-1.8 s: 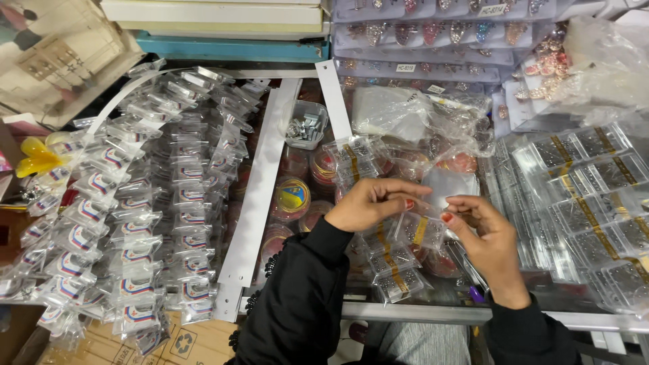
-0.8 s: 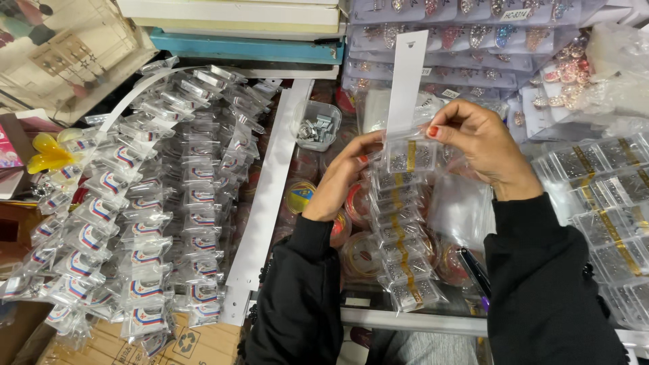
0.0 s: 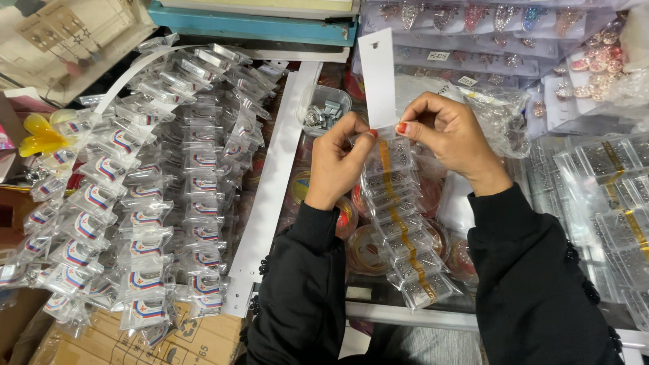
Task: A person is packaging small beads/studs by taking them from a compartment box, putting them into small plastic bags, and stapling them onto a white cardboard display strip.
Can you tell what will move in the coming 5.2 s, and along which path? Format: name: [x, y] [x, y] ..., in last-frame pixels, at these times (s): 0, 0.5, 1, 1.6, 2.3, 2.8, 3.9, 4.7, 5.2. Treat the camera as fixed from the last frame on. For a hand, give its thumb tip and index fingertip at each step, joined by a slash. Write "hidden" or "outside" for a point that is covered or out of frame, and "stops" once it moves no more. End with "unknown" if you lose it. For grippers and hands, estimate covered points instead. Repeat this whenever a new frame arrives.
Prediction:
white display strip with bagged pin boxes: [390, 188] [377, 184] [375, 185] [374, 185] [373, 186] [372, 183] [378, 182] [389, 188] [391, 190]
metal stapler with purple tips: [488, 278] [488, 278] [490, 273] [527, 278] [429, 255] [402, 257] [480, 140] [414, 108] [417, 110]
bagged pin box with gold label: [386, 154] [360, 136] [357, 137] [357, 136] [356, 139] [357, 140] [372, 144] [391, 164] [393, 165]
left hand: [372, 134]/[371, 140] [341, 125]/[340, 135] [339, 123]/[334, 134] [337, 123]/[334, 134] [337, 126]/[337, 133] [339, 127]/[337, 136] [354, 128]/[350, 138] [374, 139]/[370, 140] [375, 137]/[374, 143]
right hand: [397, 126]/[402, 121] [491, 247]/[486, 228] [485, 287]/[497, 262] [518, 292]/[509, 264] [435, 266]/[414, 247] [413, 249]/[408, 249] [465, 141]/[455, 142] [403, 138]/[404, 123] [404, 140]/[405, 128]

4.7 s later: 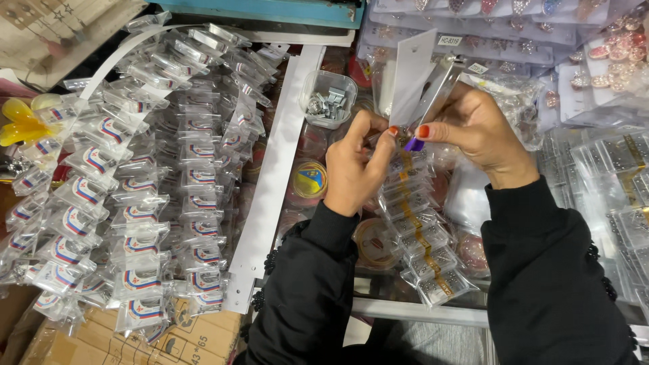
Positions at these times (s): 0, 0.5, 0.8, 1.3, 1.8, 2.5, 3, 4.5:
white display strip with bagged pin boxes: [405, 188] [406, 189] [407, 190] [408, 191] [398, 186] [391, 182] [411, 185] [411, 185]
metal stapler with purple tips: [434, 101] [436, 104] [435, 105] [435, 103] [525, 105] [513, 281] hidden [524, 254]
bagged pin box with gold label: [407, 161] [408, 162] [410, 162] [411, 162] [388, 139] [368, 130] [364, 134] [364, 134]
small clear plastic bag: hidden hidden hidden hidden hidden hidden [476, 200] [471, 179]
left hand: [389, 134]/[385, 135] [390, 131]/[388, 138] [392, 134]/[387, 139] [416, 146]/[395, 130] [393, 132]/[381, 122] [356, 116]/[333, 92] [437, 160]/[442, 141] [449, 169]/[446, 178]
right hand: [420, 134]/[422, 117] [420, 136]/[421, 122] [415, 136]/[419, 121] [414, 127]/[422, 119] [502, 119]/[510, 102] [503, 299]/[527, 265] [478, 221]/[476, 212] outside

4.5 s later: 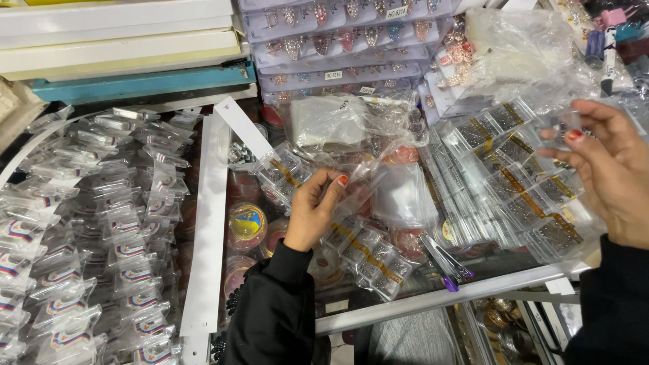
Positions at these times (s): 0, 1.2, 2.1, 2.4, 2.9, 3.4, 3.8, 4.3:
clear pin box with gold label: [563, 132] [400, 146] [405, 158] [404, 144] [378, 155] [367, 178] [358, 183] [356, 180]
left hand: [343, 181]/[345, 188] [353, 180]/[357, 180] [350, 180]/[355, 183] [350, 178]/[356, 179] [356, 183]/[359, 178] [361, 193]/[360, 185] [355, 193]/[351, 186] [341, 176]/[341, 167]
right hand: [571, 136]/[575, 103] [399, 159]/[405, 128] [406, 172]/[409, 141] [409, 156]/[416, 126] [382, 168]/[388, 127] [375, 183]/[366, 150] [371, 180]/[363, 169] [368, 174]/[370, 170]

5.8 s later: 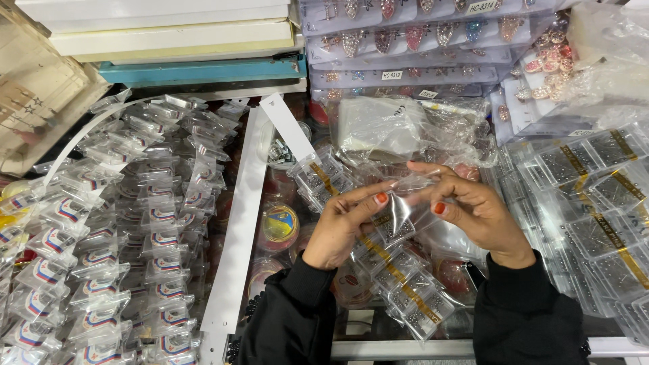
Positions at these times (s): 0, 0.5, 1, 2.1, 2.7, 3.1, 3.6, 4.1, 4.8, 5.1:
metal stapler with purple tips: [475, 275] [475, 275] [475, 275] [475, 275] [475, 275] [475, 275] [475, 275] [475, 275] [511, 233] [372, 116]
small clear plastic bag: [401, 208] [408, 197] [397, 210] [394, 214] [393, 193] [332, 160] [321, 164] [310, 157] [312, 163] [315, 163]
clear pin box with gold label: [385, 218] [394, 213] [396, 226] [394, 224] [393, 200] [333, 167] [322, 171] [312, 163] [314, 169] [317, 169]
left hand: [385, 200]/[390, 185] [386, 202]/[386, 182] [382, 190]/[398, 184] [380, 205]/[392, 191] [300, 155]/[287, 152] [289, 143]/[312, 141] [301, 158]/[305, 157] [290, 154]/[291, 160] stops
right hand: [431, 207]/[433, 220] [460, 198]/[461, 153] [422, 195]/[418, 178] [421, 201]/[406, 196] [415, 177]/[414, 175] [339, 136]/[340, 135] [320, 141]/[322, 138] [475, 285]/[483, 255] [477, 254]/[476, 218] [357, 141]/[352, 121]

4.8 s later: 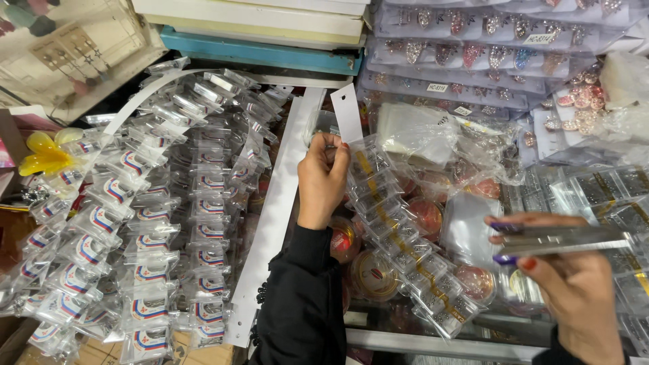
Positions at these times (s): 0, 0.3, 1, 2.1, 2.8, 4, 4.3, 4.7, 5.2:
metal stapler with purple tips: [558, 241] [440, 119] [389, 118] [527, 312] [591, 305] [591, 305] [591, 305] [591, 305] hidden
small clear plastic bag: [363, 156] [366, 157] [376, 167] hidden [346, 153] stops
clear pin box with gold label: [364, 162] [367, 163] [377, 172] hidden [350, 159] stops
small clear plastic bag: hidden hidden hidden hidden [433, 205] [454, 193] [475, 197] [460, 186] [454, 195]
clear pin box with gold label: hidden hidden hidden hidden [630, 219] outside outside [508, 172] [466, 186]
left hand: [343, 148]/[342, 152] [344, 149]/[346, 151] [365, 146]/[356, 146] [398, 158]/[382, 133] [443, 252]/[449, 230] [435, 192]/[447, 189] [447, 192]/[451, 185] [435, 194]/[437, 183] [437, 193]/[439, 181]
right hand: [520, 257]/[520, 226] [420, 140]/[416, 122] [377, 142]/[373, 131] [515, 328]/[530, 297] outside unknown

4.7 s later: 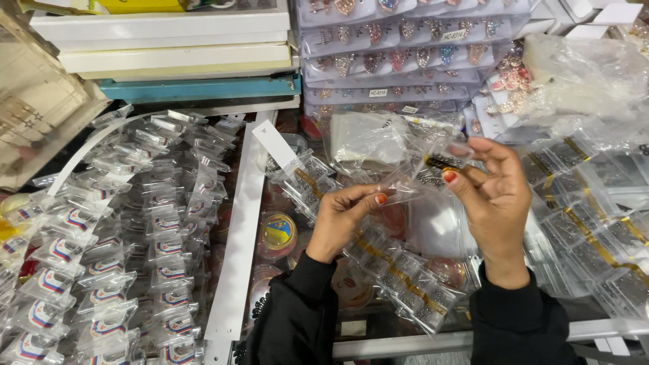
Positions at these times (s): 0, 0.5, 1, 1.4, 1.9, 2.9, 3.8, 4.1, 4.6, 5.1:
small clear plastic bag: [406, 185] [402, 194] [386, 209] [395, 189] [387, 194] [386, 202] [380, 200] [379, 203] [377, 201] [387, 191]
clear pin box with gold label: [443, 164] [413, 183] [382, 212] [383, 199] [369, 200] [384, 212] [380, 211] [380, 212] [379, 209] [388, 197]
left hand: [384, 195]/[386, 185] [385, 195]/[387, 183] [380, 199]/[380, 187] [373, 191]/[367, 176] [368, 187]/[366, 177] [368, 187]/[368, 186] [358, 193]/[369, 175] [357, 190]/[372, 185] [361, 192]/[371, 174] [268, 162]/[253, 147]
right hand: [449, 175]/[473, 140] [423, 185]/[429, 163] [395, 218]/[392, 209] [408, 186]/[408, 194] [403, 198]/[389, 190] [406, 194]/[405, 182] [403, 198]/[400, 176] [402, 191]/[395, 191] [399, 197]/[395, 185] [408, 183]/[407, 174]

